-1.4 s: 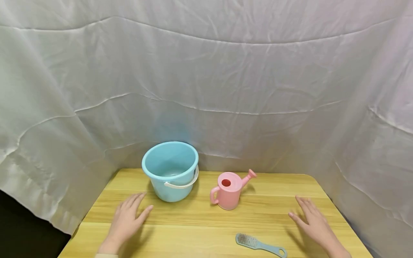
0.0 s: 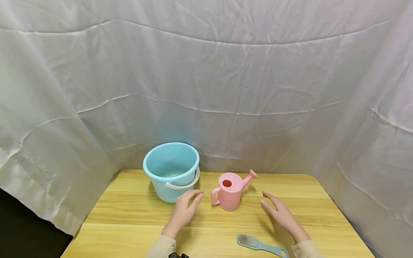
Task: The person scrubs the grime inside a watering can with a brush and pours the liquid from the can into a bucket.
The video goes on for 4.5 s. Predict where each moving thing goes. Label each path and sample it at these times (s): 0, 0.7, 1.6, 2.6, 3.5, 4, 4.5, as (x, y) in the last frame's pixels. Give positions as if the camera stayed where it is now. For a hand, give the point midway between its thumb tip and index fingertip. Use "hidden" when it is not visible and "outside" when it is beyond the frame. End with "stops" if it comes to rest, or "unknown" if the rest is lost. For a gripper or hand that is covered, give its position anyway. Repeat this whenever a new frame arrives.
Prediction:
pink watering can: (230, 193) (230, 193) (230, 193) (227, 197) (222, 202) (221, 206) (218, 209)
left hand: (204, 194) (213, 186) (217, 188) (213, 190) (206, 192) (203, 192) (202, 196)
right hand: (264, 195) (256, 185) (252, 179) (251, 183) (249, 192) (249, 197) (248, 200)

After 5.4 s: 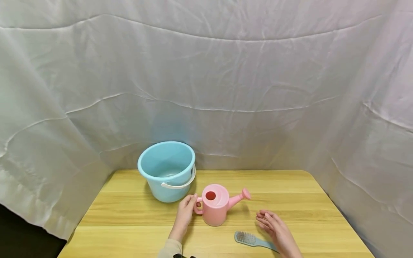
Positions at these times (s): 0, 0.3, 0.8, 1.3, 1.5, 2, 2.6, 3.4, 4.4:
right hand: (263, 213) (266, 219) (272, 230) (270, 242) (270, 244) (271, 248) (272, 249) (273, 242) (278, 232)

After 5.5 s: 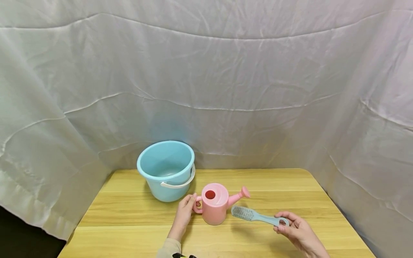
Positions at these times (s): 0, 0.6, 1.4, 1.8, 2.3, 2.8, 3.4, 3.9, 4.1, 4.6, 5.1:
blue scrub brush: (259, 217) (247, 205) (234, 196) (231, 193) (227, 191) (224, 187) (216, 184) (213, 185) stops
right hand: (278, 222) (266, 210) (250, 196) (246, 191) (241, 189) (236, 181) (223, 174) (215, 175) (214, 175) stops

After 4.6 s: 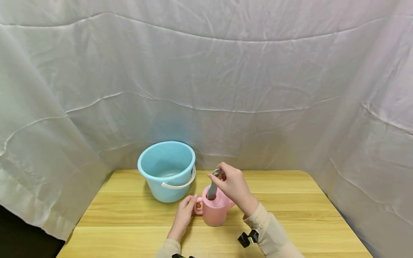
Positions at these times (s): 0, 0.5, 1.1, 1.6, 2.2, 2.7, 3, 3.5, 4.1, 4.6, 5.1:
blue scrub brush: (214, 186) (213, 189) (212, 192) (212, 193) (211, 192) (210, 192) (211, 192) (212, 189) (213, 190) (212, 192) (212, 195)
right hand: (214, 174) (212, 176) (212, 180) (211, 183) (213, 184) (212, 186) (213, 185) (214, 179) (214, 181) (213, 187) (214, 188)

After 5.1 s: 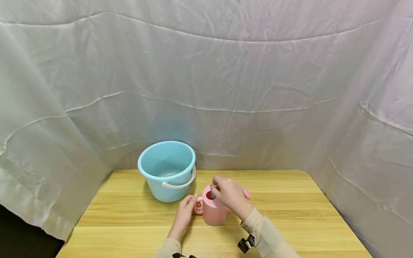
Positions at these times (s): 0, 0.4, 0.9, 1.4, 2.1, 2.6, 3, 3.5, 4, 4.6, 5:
right hand: (214, 187) (213, 185) (213, 186) (215, 182) (217, 176) (216, 182) (214, 186) (213, 188) (215, 190) (214, 186) (215, 182)

